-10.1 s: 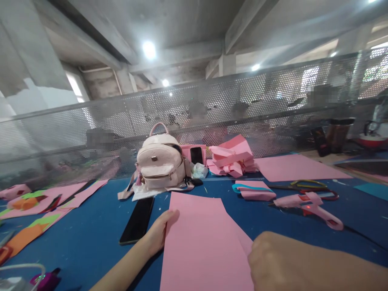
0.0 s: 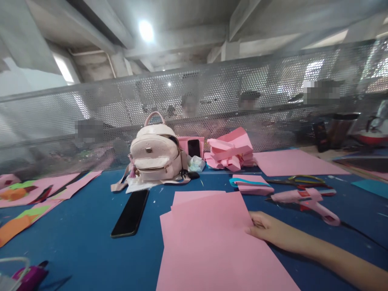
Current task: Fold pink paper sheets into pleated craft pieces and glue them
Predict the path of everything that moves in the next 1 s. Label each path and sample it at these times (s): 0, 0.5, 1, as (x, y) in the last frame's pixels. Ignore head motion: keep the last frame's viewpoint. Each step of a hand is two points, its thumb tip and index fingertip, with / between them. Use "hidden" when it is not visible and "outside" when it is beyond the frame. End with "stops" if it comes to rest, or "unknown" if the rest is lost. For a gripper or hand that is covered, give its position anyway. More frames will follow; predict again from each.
pink rectangular paper sheet: (218, 247) (219, 247) (217, 236)

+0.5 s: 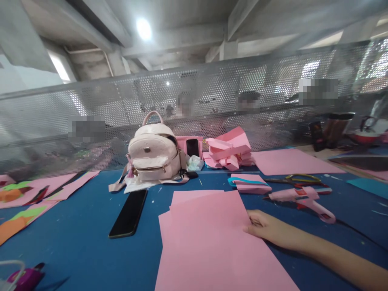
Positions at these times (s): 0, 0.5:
pink rectangular paper sheet: (217, 247) (215, 235)

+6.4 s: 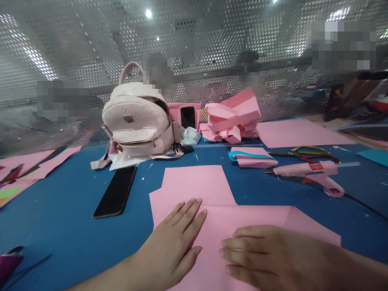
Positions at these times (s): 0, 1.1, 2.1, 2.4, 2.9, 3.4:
right hand: (254, 282)/(226, 271) outside outside outside outside/(237, 288) outside

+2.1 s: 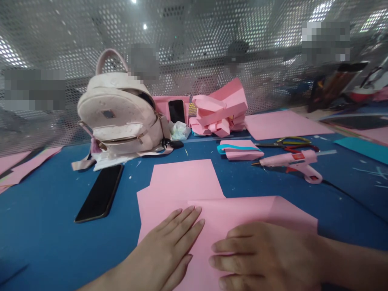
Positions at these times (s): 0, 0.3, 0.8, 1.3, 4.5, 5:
pink rectangular paper sheet: (227, 238) (228, 239) (228, 240) (229, 241) (236, 249) (235, 250)
left hand: (184, 251)/(206, 224) (186, 252)/(207, 224) (186, 253)/(208, 224) (186, 253)/(206, 224) (180, 258)/(196, 235) (180, 258)/(196, 236)
right hand: outside/(222, 284) outside/(222, 285) outside/(221, 281) outside/(232, 284) unknown

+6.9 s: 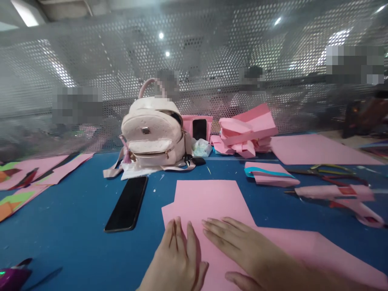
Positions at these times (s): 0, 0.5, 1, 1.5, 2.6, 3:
pink rectangular paper sheet: (261, 263) outside (245, 273) (236, 266) (242, 278) (243, 277)
left hand: (199, 252)/(193, 224) (202, 226)/(207, 228) (199, 222)/(202, 217) (199, 223)/(205, 222) (192, 216)/(196, 215) (192, 216)/(195, 215)
right hand: (226, 273)/(205, 231) (241, 254)/(249, 247) (233, 244)/(231, 246) (232, 243)/(232, 250) stops

